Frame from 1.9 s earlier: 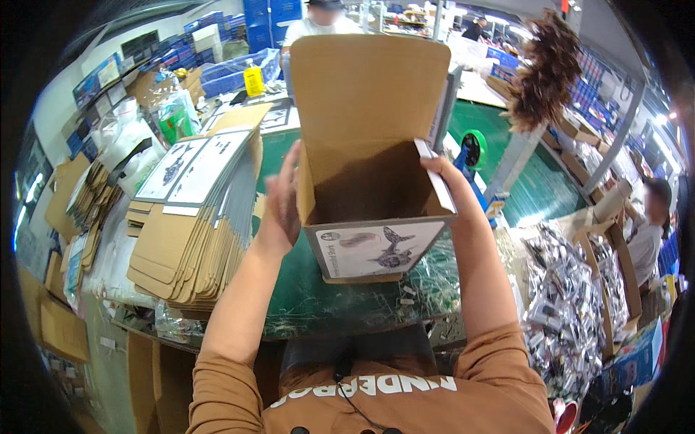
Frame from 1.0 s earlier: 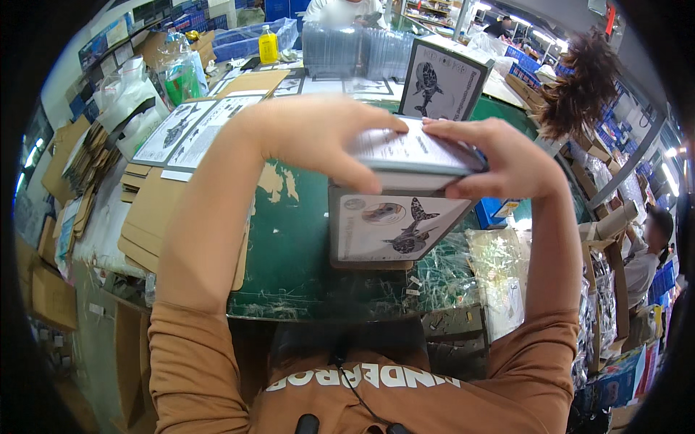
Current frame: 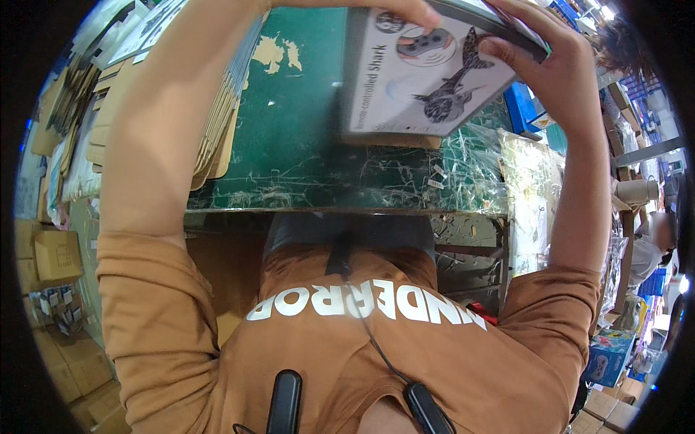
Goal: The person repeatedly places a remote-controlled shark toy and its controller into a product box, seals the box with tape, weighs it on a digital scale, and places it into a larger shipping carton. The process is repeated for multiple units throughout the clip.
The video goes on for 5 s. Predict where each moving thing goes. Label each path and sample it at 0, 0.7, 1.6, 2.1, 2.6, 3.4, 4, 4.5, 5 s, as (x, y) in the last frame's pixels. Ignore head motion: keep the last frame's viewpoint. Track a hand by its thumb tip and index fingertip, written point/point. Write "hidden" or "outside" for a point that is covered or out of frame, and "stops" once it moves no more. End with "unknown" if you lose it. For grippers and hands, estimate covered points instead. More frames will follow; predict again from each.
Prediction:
remote-controlled shark product box: (429, 65) (476, 48) (459, 35) (457, 29) (457, 20) (446, 29) (443, 44) (370, 97) (390, 108)
piece of clear tape: hidden hidden (520, 40) (514, 47) (607, 74) (542, 19) (481, 44) hidden hidden
left hand: (439, 31)/outside (432, 53)/(485, 29) (431, 61)/(489, 6) (442, 66)/(492, 5) (439, 63)/(481, 0) (528, 3)/(511, 20) (476, 7)/outside (285, 42)/(304, 54) (342, 190)/(417, 119)
right hand: (478, 52)/outside (555, 92)/(544, 104) (514, 46)/(523, 26) (509, 44)/(516, 42) (597, 75)/(610, 71) (557, 32)/(570, 31) (478, 53)/(500, 72) (452, 145)/(465, 130) (578, 197)/(589, 197)

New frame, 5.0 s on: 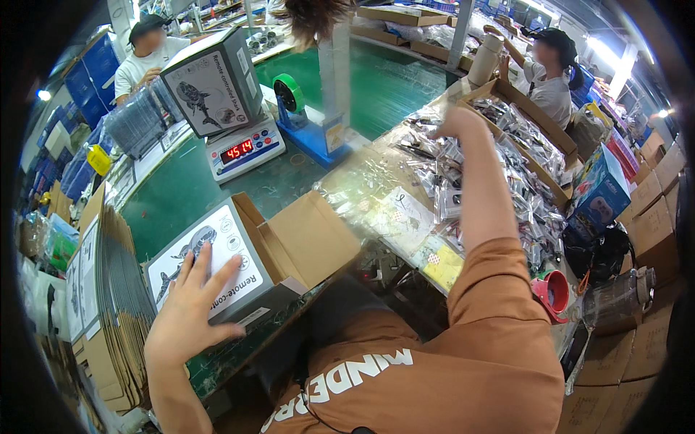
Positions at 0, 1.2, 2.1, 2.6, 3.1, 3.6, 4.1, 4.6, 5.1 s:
left hand: (237, 341)/(232, 263) (56, 314)/(56, 245) (116, 422)/(114, 378) (107, 412)/(109, 370) unknown

